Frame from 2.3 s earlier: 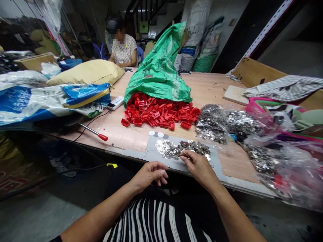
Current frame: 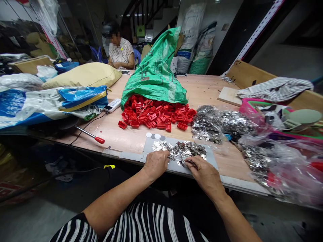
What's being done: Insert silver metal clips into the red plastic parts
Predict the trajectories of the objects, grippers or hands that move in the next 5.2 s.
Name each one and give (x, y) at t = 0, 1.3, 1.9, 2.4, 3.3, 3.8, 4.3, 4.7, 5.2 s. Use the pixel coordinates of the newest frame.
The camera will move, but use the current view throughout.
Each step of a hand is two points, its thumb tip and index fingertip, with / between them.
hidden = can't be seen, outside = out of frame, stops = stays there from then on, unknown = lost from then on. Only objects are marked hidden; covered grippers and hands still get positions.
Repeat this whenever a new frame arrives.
red plastic part: (168, 126) (168, 126) (168, 126) (168, 126) (168, 126) (169, 127) (164, 145) (157, 171) (158, 170)
left hand: (168, 159)/(169, 157) (155, 157)/(158, 155) (152, 152)/(153, 150) (152, 154)/(152, 151) (151, 152)/(154, 150) (151, 151)/(154, 150) (155, 154)/(154, 144) (161, 175)/(160, 166) (162, 176)/(159, 164)
right hand: (187, 162)/(185, 161) (181, 156)/(180, 157) (190, 158)/(186, 156) (290, 165)/(282, 162) (288, 160)/(284, 159) (171, 136)/(167, 133) (165, 149)/(160, 146) (174, 174)/(169, 167) (183, 161)/(179, 160)

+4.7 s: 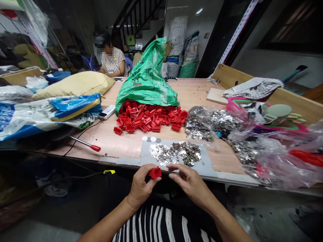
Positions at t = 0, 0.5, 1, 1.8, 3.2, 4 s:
red plastic part: (155, 173) (156, 173) (158, 170) (160, 174) (163, 185) (146, 168)
silver metal clip: hidden hidden (175, 163) (164, 170) hidden hidden
left hand: (158, 177)/(157, 168) (159, 177)/(156, 166) (162, 175)/(159, 165) (164, 177)/(164, 168) (168, 193)/(166, 180) (150, 170)/(146, 163)
right hand: (171, 174)/(166, 168) (179, 161)/(176, 160) (178, 164)/(179, 166) (167, 172)/(163, 174) (168, 184)/(166, 179) (160, 158)/(158, 159)

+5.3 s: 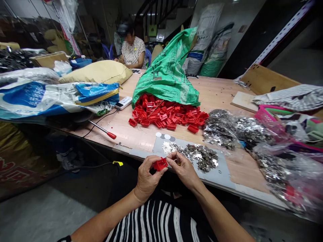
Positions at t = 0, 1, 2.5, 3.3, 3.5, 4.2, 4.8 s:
red plastic part: (160, 165) (159, 164) (160, 158) (160, 159) (157, 159) (164, 165) (164, 180)
left hand: (165, 168)/(162, 160) (166, 167)/(161, 159) (162, 165)/(168, 153) (164, 165)/(165, 157) (163, 165)/(162, 157) (162, 159)/(163, 160) (165, 173)/(163, 176)
right hand: (167, 158)/(168, 161) (167, 161)/(170, 164) (170, 167)/(165, 167) (168, 165)/(165, 165) (171, 164)/(168, 164) (172, 169)/(165, 158) (188, 167)/(182, 165)

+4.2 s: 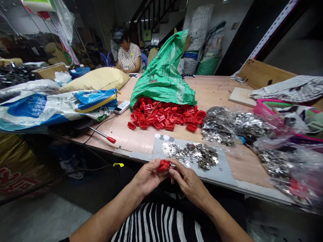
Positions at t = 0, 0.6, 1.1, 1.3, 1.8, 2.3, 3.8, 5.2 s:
red plastic part: (163, 165) (165, 181) hidden hidden hidden hidden hidden hidden
red plastic part: hidden hidden hidden hidden hidden (158, 130) (166, 168) (174, 179)
small yellow-handled metal tool: (173, 166) hidden hidden hidden hidden hidden (181, 171) (186, 176)
left hand: (161, 160)/(162, 161) (165, 174)/(164, 177) (167, 176)/(167, 170) (169, 181)/(169, 175) (162, 138)/(162, 130) (161, 134)/(160, 134) (169, 171)/(168, 164) (176, 181)/(178, 176)
right hand: (171, 169)/(164, 159) (187, 166)/(182, 164) (181, 165)/(178, 162) (179, 164)/(177, 164) (183, 164)/(181, 164) (185, 164)/(184, 164) (184, 170)/(182, 169) (177, 175)/(181, 176)

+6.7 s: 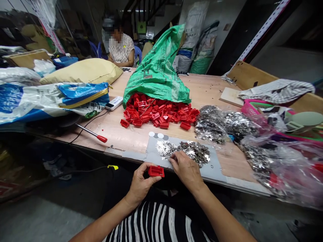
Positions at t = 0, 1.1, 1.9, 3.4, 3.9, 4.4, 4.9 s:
red plastic part: (156, 171) (154, 166) (161, 174) (161, 163) (163, 166) (157, 158) (158, 159)
small yellow-handled metal tool: hidden hidden hidden (172, 168) (175, 172) (171, 166) (166, 166)
silver metal clip: hidden (170, 160) (165, 178) hidden hidden hidden hidden
left hand: (161, 176)/(156, 168) (160, 169)/(156, 162) (163, 176)/(164, 162) (164, 163)/(165, 152) (164, 167)/(166, 154) (162, 165)/(164, 154) (162, 165)/(165, 154)
right hand: (172, 158)/(173, 159) (173, 161)/(172, 162) (167, 179)/(166, 182) (169, 170)/(164, 170) (168, 174)/(167, 172) (172, 168)/(167, 163) (170, 167)/(164, 165)

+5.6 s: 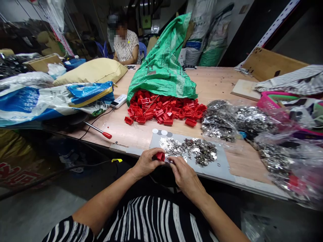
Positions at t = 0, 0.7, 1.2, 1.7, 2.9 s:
red plastic part: (160, 157) (163, 165) (167, 172) hidden hidden
red plastic part: (168, 122) (168, 122) (168, 122) (168, 122) (161, 138)
left hand: (165, 162)/(166, 153) (160, 157)/(162, 160) (164, 164)/(162, 170) (160, 169)/(160, 167) (159, 169)/(162, 164)
right hand: (172, 163)/(167, 160) (171, 168)/(165, 158) (175, 171)/(167, 169) (186, 160)/(184, 158) (167, 142)/(164, 140)

